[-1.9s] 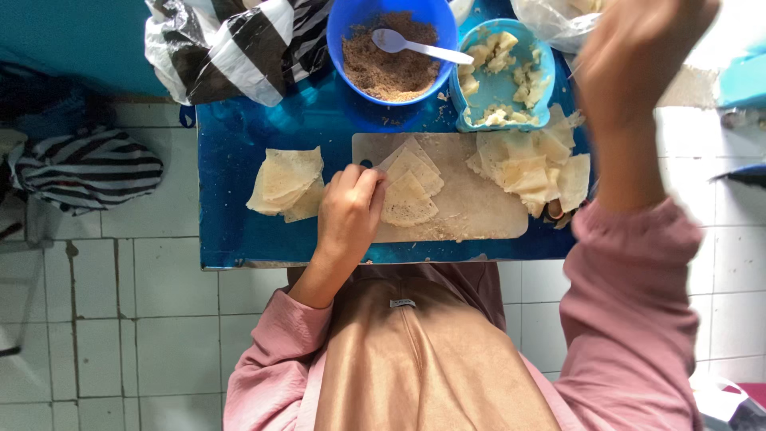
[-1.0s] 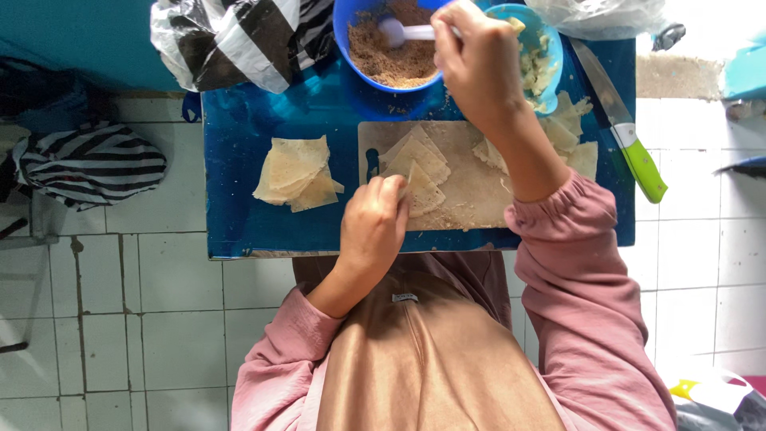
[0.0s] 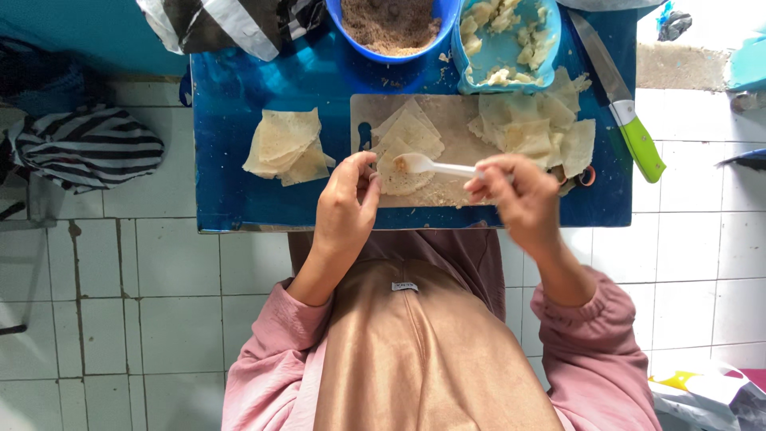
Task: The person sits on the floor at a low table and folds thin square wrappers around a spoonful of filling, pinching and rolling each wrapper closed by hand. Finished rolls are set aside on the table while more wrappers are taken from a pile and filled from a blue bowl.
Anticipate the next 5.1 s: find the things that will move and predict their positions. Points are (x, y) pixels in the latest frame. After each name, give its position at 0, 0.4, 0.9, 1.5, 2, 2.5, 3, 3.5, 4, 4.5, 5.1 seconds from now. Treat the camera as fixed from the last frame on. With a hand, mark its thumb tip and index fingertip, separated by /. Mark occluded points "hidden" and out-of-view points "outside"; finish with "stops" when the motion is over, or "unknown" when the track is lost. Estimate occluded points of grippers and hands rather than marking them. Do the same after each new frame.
white plastic spoon: (445, 169) (432, 198) (419, 10) stops
thin pale wrapper: (402, 170) (404, 166) (405, 167) (402, 167) (401, 164) (401, 162) (398, 167) (402, 162) (398, 155) (393, 152) (395, 147)
left hand: (378, 179)/(372, 156) (384, 178)/(376, 154) (398, 179)/(390, 165) (401, 183)/(397, 174) (399, 191)/(400, 179) (397, 179)/(395, 171) (394, 174)/(389, 170) (394, 174)/(400, 154) (391, 170)/(392, 159) (387, 165)/(387, 132) (388, 169)/(384, 151)
right hand: (490, 170)/(482, 165) (464, 226)/(460, 218) (439, 29)/(448, 11) (426, 174)/(427, 164) (425, 196)/(417, 180) (413, 181)/(413, 174) (410, 179)/(409, 171) (408, 172)/(410, 162) (409, 164)/(408, 152) (409, 161)/(408, 150) (408, 148)/(412, 141)

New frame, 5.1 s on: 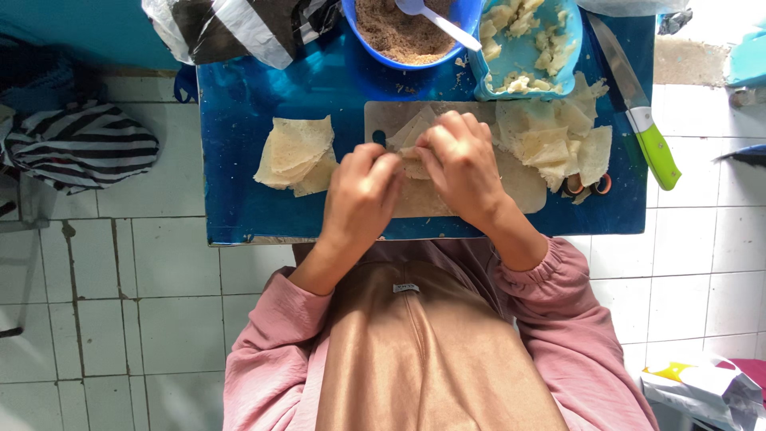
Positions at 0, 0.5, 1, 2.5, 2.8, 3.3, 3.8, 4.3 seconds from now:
white plastic spoon: (438, 19) (438, 19) (438, 19) (438, 19) (451, 0) (430, 29) (429, 25) (503, 80)
thin pale wrapper: (408, 153) (444, 109) hidden hidden hidden hidden hidden hidden
thin pale wrapper: (410, 135) (426, 148) (434, 149) (481, 175) (488, 177) (484, 176) stops
left hand: (401, 177)/(397, 158) (397, 183)/(402, 170) (388, 154)/(388, 147) (448, 176)/(436, 171) (457, 180)/(453, 174) (457, 182)/(458, 161) (454, 181)/(458, 162) (447, 179)/(447, 157)
right hand: (421, 154)/(425, 147) (455, 123)/(458, 116) unknown

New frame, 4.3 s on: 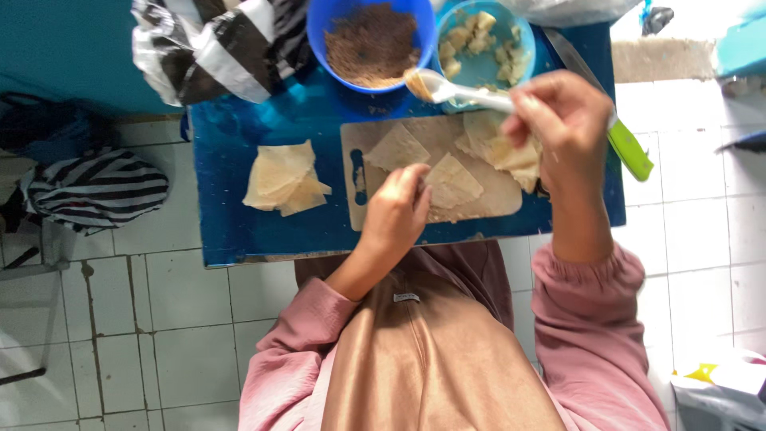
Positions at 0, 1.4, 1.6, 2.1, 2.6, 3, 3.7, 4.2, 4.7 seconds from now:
white plastic spoon: (464, 93) (403, 21) (395, 40) stops
left hand: (428, 189)/(425, 169) (438, 190)/(439, 181) (441, 191)/(439, 183) (444, 193)/(438, 180) (444, 195)/(444, 188) (439, 202)/(446, 189) (439, 191)/(434, 185) (438, 182)/(431, 176) (438, 182)/(432, 177)
right hand: (524, 102)/(517, 100) (445, 21)/(441, 20) (469, 88)/(469, 85) (470, 183)/(471, 174) (465, 203)/(458, 186) (453, 191)/(458, 185) (451, 196)/(450, 185) (451, 188)/(452, 179) (448, 185)/(449, 174)

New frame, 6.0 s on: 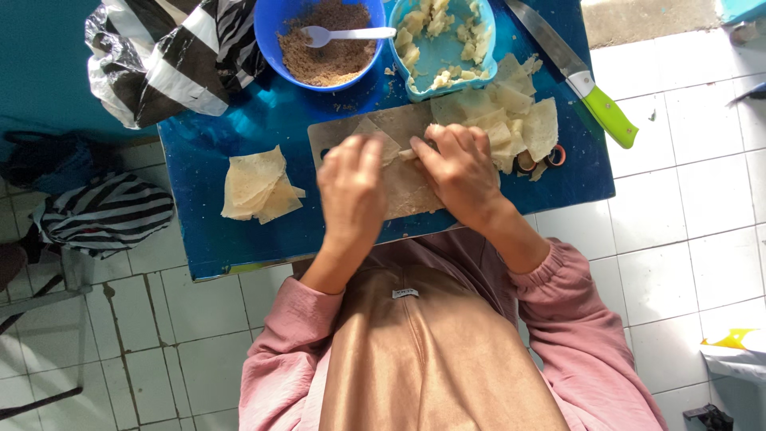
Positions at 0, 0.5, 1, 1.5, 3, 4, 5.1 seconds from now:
white plastic spoon: (348, 34) (348, 34) (348, 34) (339, 28) (402, 186) (347, 39) (347, 39)
thin pale wrapper: (408, 154) (404, 139) hidden hidden hidden hidden hidden
thin pale wrapper: (378, 136) (367, 141) (364, 142) (384, 128) (358, 180) (354, 169) (343, 169)
left hand: (374, 169)/(375, 137) (358, 154)/(349, 144) (358, 150)/(347, 142) (401, 142)/(394, 139) (361, 178)/(359, 171) (374, 174)/(368, 173) (374, 184)/(362, 167)
right hand: (421, 165)/(415, 140) (412, 146)/(411, 133) unknown

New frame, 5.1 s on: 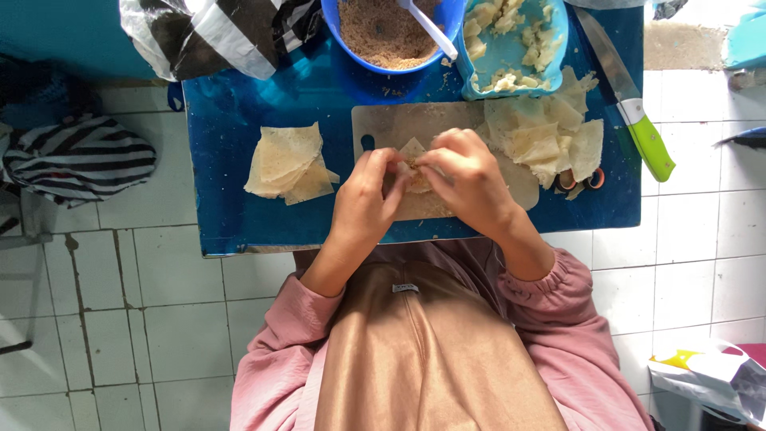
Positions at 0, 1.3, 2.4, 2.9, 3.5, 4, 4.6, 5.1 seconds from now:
thin pale wrapper: (414, 166) (414, 163) (412, 155) (414, 158) (411, 157) (414, 155) (412, 150) (411, 145)
left hand: (407, 178)/(398, 158) (407, 173)/(405, 165) (405, 176)/(404, 171) (406, 183)/(400, 175) (398, 166)/(396, 146) (410, 161)/(403, 146) (395, 162)/(402, 152) (405, 156)/(411, 141)
right hand: (427, 168)/(423, 159) (433, 169)/(437, 162) (419, 175)/(420, 168) (418, 180)/(420, 170) (418, 173)/(418, 165) (423, 170)/(422, 158) (424, 165)/(419, 150) (420, 155)/(420, 142)

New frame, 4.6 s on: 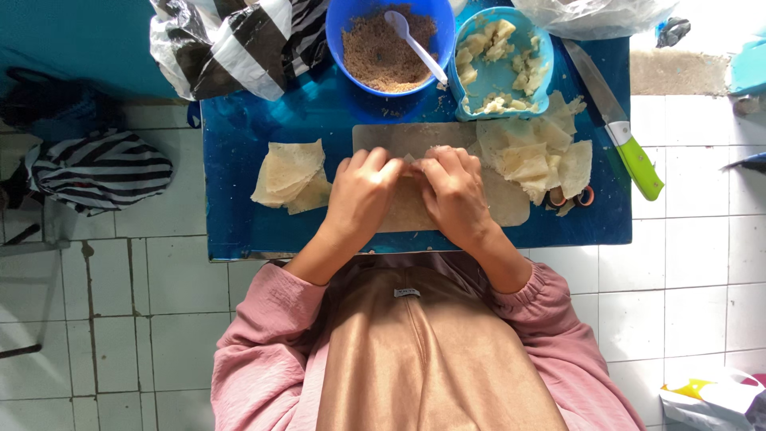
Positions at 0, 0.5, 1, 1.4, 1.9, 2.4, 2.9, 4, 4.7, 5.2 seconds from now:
thin pale wrapper: (409, 166) (409, 162) (402, 154) (404, 147) (407, 145) (404, 134) (401, 125) hidden hidden hidden
left hand: (394, 177)/(401, 168) (403, 172)/(409, 158) (390, 155)/(396, 139) (384, 144)/(386, 125) (386, 141)/(384, 120) (378, 126)/(376, 106) (366, 106)/(364, 88) (373, 101)/(372, 90) (296, 162)/(279, 147) (306, 169)/(295, 154)
right hand: (421, 181)/(416, 167) (418, 172)/(418, 159) (419, 162)/(414, 149) (420, 151)/(418, 147) (419, 153)/(419, 143) (409, 140)/(416, 135) (403, 130)/(414, 126) unknown

